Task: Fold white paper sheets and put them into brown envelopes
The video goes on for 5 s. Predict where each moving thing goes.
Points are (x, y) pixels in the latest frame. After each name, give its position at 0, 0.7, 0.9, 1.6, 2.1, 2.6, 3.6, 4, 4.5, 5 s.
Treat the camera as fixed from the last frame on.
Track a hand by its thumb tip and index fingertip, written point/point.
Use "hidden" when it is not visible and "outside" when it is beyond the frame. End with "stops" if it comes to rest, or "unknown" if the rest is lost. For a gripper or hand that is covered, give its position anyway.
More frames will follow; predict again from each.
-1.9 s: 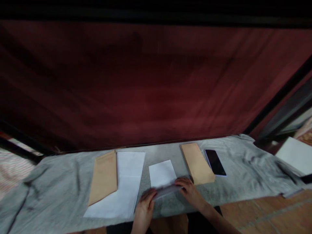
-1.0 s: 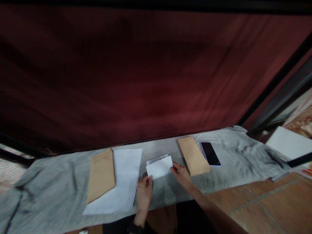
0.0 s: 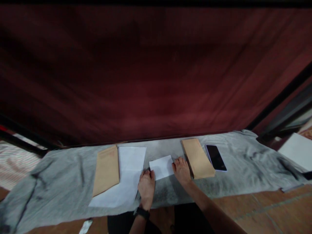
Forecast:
folded white paper sheet: (162, 168) (161, 164) (161, 164) (164, 168) (158, 162) (166, 174) (166, 174) (165, 170) (165, 172) (165, 170)
left hand: (151, 172)/(151, 175) (156, 174)/(156, 167) (164, 173)/(160, 164) (161, 174)/(153, 164) (151, 168)/(153, 164) (158, 178)/(161, 168) (159, 180)/(155, 169) (154, 174)/(153, 169) (149, 175)/(155, 169) (163, 181)/(160, 168)
right hand: (174, 164)/(173, 163) (163, 174)/(160, 165) (165, 172)/(161, 163) (167, 160)/(164, 159) (169, 161)/(164, 162) (177, 183)/(169, 180) (172, 167)/(168, 162) (173, 160)/(171, 162) (178, 176)/(172, 176) (171, 178)/(165, 172)

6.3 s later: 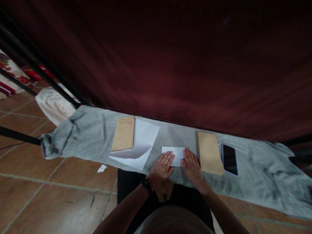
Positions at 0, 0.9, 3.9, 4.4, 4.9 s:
folded white paper sheet: (174, 156) (174, 156) (176, 150) (188, 140) (188, 140)
brown envelope: (124, 134) (124, 134) hidden (153, 147) (160, 148)
right hand: (184, 161)/(185, 151) (179, 163)/(180, 152) (182, 152)/(184, 145) (168, 154)/(164, 154) (173, 154)/(170, 153)

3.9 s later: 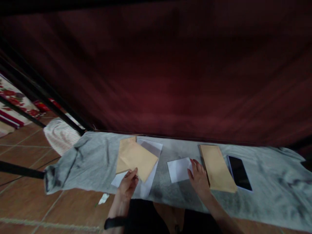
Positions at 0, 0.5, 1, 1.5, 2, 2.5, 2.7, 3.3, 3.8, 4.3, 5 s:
folded white paper sheet: (180, 170) (189, 161) (189, 161) (189, 161) (189, 161) (189, 161) (189, 161) (186, 164) (188, 164) (197, 160) (198, 165)
brown envelope: hidden (158, 167) (164, 167) (168, 178) (170, 177) (171, 179) (172, 179) (162, 179) stops
right hand: (188, 169)/(189, 161) (174, 174)/(170, 173) (179, 173)/(175, 172) (184, 180)/(181, 178) (190, 174)/(188, 171) (187, 176)/(183, 175) (189, 174)/(185, 174) (191, 171)/(192, 163) (191, 169)/(191, 168) (205, 161)/(207, 162) (204, 165)/(206, 167)

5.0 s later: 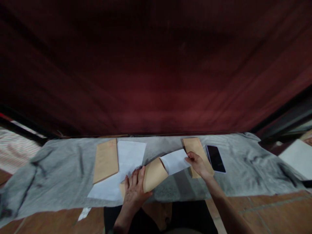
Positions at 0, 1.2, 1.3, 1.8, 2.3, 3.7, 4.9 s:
brown envelope: (146, 179) (153, 177) (153, 177) (154, 176) (155, 176) (162, 167) (164, 172)
left hand: (146, 189)/(143, 168) (153, 187)/(152, 166) (154, 188)/(152, 166) (155, 187)/(154, 166) (155, 187)/(154, 166) (169, 187)/(172, 174) (171, 200)/(176, 189)
right hand: (185, 158)/(188, 160) (173, 165)/(173, 169) (173, 166)/(173, 171) (172, 170)/(170, 172) (172, 168)/(172, 166) (174, 179)/(173, 175) (155, 164)/(151, 157)

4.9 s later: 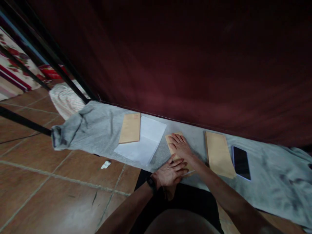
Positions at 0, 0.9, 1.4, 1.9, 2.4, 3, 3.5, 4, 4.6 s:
left hand: (182, 180)/(189, 173) (175, 175)/(182, 170) (177, 175)/(182, 168) (176, 174)/(180, 174) (174, 172)/(179, 170) (176, 169)/(178, 166) (179, 179)/(181, 168) (181, 179)/(179, 166) (185, 152)/(186, 141)
right hand: (172, 145)/(169, 138) (187, 170)/(185, 158) (187, 180)/(184, 166) (190, 173)/(186, 172) (190, 172)/(187, 171) (190, 170)/(186, 167) (186, 179)/(183, 167) (190, 180)/(189, 167) (190, 179)/(187, 167)

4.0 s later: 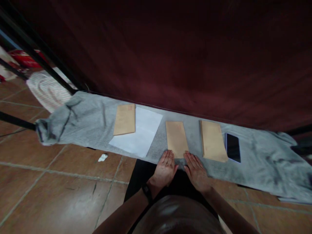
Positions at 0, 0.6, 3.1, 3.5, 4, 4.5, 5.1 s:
brown envelope: (177, 139) (176, 139) (180, 142) (212, 135) (215, 138) (213, 141) (213, 141)
left hand: (176, 167)/(175, 155) (181, 141)/(181, 131) (174, 141)/(172, 141) (170, 136)/(169, 136) unknown
right hand: (185, 167)/(184, 155) (185, 166)/(182, 155) (192, 158)/(187, 160) (215, 152)/(213, 156) (219, 154)/(216, 158) (214, 154)/(206, 158) (167, 146)/(165, 147)

